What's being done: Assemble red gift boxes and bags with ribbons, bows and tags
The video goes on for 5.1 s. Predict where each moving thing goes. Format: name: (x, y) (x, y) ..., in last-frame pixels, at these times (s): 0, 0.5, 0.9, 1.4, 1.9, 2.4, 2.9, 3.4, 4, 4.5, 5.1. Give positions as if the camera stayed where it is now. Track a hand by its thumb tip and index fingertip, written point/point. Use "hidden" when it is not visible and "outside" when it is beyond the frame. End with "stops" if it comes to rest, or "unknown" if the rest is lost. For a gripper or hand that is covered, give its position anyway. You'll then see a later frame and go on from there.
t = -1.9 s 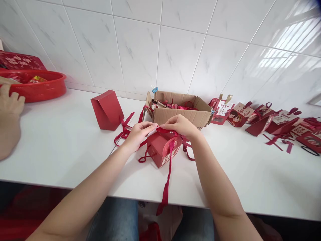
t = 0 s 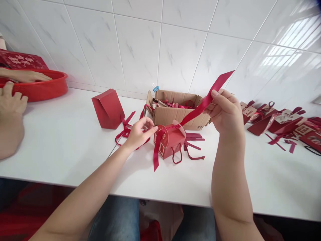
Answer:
red gift box with cord handles: (171, 141) (170, 140) (175, 141) (183, 143) (179, 144) (167, 160) (166, 164) stops
red satin ribbon: (182, 123) (183, 123) (185, 124) (185, 125) (189, 122) (187, 130) (185, 131) (185, 130) (185, 131) (189, 103) (187, 103)
left hand: (158, 127)/(155, 130) (151, 142)/(154, 142) unknown
right hand: (214, 89)/(212, 99) (230, 85)/(227, 86) (235, 85)/(230, 88) (229, 85)/(228, 96) (222, 86)/(230, 70) (217, 76)/(215, 81) (213, 72)/(212, 79) (206, 69)/(205, 76) (204, 71)/(204, 78) (185, 69)/(189, 73) (182, 68)/(183, 85)

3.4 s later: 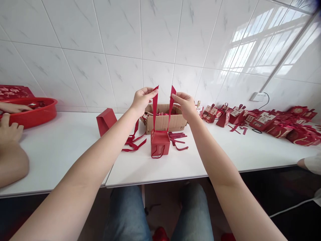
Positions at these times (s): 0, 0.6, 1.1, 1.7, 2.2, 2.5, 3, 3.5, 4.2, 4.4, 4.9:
red satin ribbon: (168, 126) (168, 126) (167, 111) (166, 111) (168, 114) (166, 112) (167, 112) (167, 115) (164, 134) stops
left hand: (158, 91)/(155, 92) (159, 89)/(155, 91) (169, 94)/(165, 93) (169, 93)/(161, 92) (166, 114)/(161, 118) (163, 101)/(161, 106) (166, 102)/(164, 103) (158, 107)/(156, 109) (132, 132)/(129, 131) (141, 131)/(137, 125) (161, 137)/(161, 134)
right hand: (172, 94)/(173, 97) (171, 95)/(173, 98) (162, 95)/(165, 96) (160, 95)/(162, 102) (163, 101)/(164, 104) (167, 102)/(164, 105) (168, 105)/(162, 106) (179, 109)/(176, 113) (196, 135)/(195, 136) (188, 132)/(188, 124) (166, 142)/(162, 128)

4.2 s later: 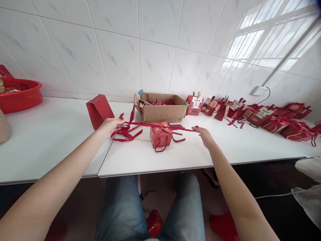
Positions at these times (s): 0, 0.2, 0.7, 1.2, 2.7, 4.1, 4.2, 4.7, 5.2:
left hand: (126, 121)/(123, 120) (137, 121)/(132, 114) (158, 128)/(158, 125) (158, 129)/(158, 126) (152, 125)/(148, 130) (172, 116)/(165, 126) (171, 118)/(166, 127) (169, 121)/(165, 122) (168, 121)/(163, 122)
right hand: (194, 128)/(193, 129) (186, 124)/(187, 115) (163, 133)/(159, 119) (163, 133)/(162, 119) (169, 126)/(174, 131) (170, 125)/(166, 120) (169, 126)/(166, 121) (167, 127)/(165, 125) (165, 125)/(163, 125)

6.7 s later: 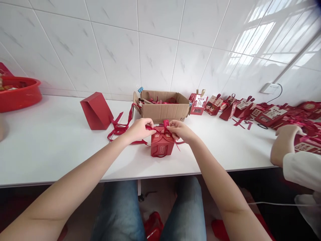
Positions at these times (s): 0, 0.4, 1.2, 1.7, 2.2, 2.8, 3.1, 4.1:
red gift box with cord handles: (162, 143) (161, 143) (161, 145) (161, 145) (161, 145) (160, 145) (159, 144) (158, 147)
left hand: (156, 132)/(152, 130) (165, 122)/(171, 121) (163, 129)/(159, 126) (164, 132)/(160, 129) (164, 131)/(159, 129) (163, 130)/(159, 129) (159, 128)/(155, 126) (159, 132)/(160, 134)
right hand: (165, 128)/(170, 128) (163, 130)/(164, 134) (163, 129)/(166, 128) (163, 130)/(167, 125) (163, 130)/(163, 131) (161, 131)/(160, 135) (164, 129)/(161, 134) (171, 138)/(167, 131)

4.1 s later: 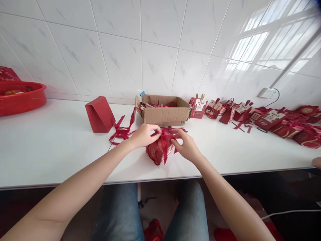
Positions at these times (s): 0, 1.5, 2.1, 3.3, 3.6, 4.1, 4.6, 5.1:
left hand: (161, 134)/(162, 136) (158, 134)/(158, 131) (160, 135)/(162, 135) (161, 134)/(156, 139) (163, 141)/(155, 140) (164, 145)/(157, 140) (164, 144)/(154, 139) (164, 144)/(158, 137)
right hand: (173, 140)/(169, 133) (170, 137)/(161, 136) (169, 139)/(160, 141) (167, 136)/(168, 137) (164, 139)/(169, 141) (165, 133)/(172, 141) (163, 134)/(170, 136) (168, 136)/(167, 134)

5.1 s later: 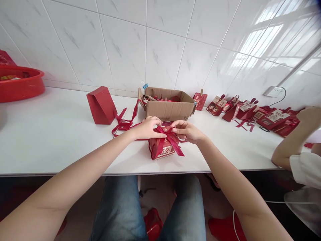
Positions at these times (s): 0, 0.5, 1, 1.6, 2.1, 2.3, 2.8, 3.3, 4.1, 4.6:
left hand: (168, 138)/(161, 131) (167, 138)/(162, 130) (167, 138)/(164, 129) (167, 131)/(161, 132) (167, 131)/(161, 133) (166, 132)/(159, 134) (166, 128)/(160, 132) (166, 127)/(167, 128) (166, 133)/(156, 135) (168, 135)/(156, 135)
right hand: (173, 130)/(172, 128) (170, 128)/(170, 127) (172, 126)/(168, 126) (168, 133)/(165, 131) (169, 137)/(164, 136) (168, 138)/(163, 136) (171, 137)/(164, 135) (169, 131)/(165, 130) (170, 135)/(166, 137) (166, 137)/(168, 138)

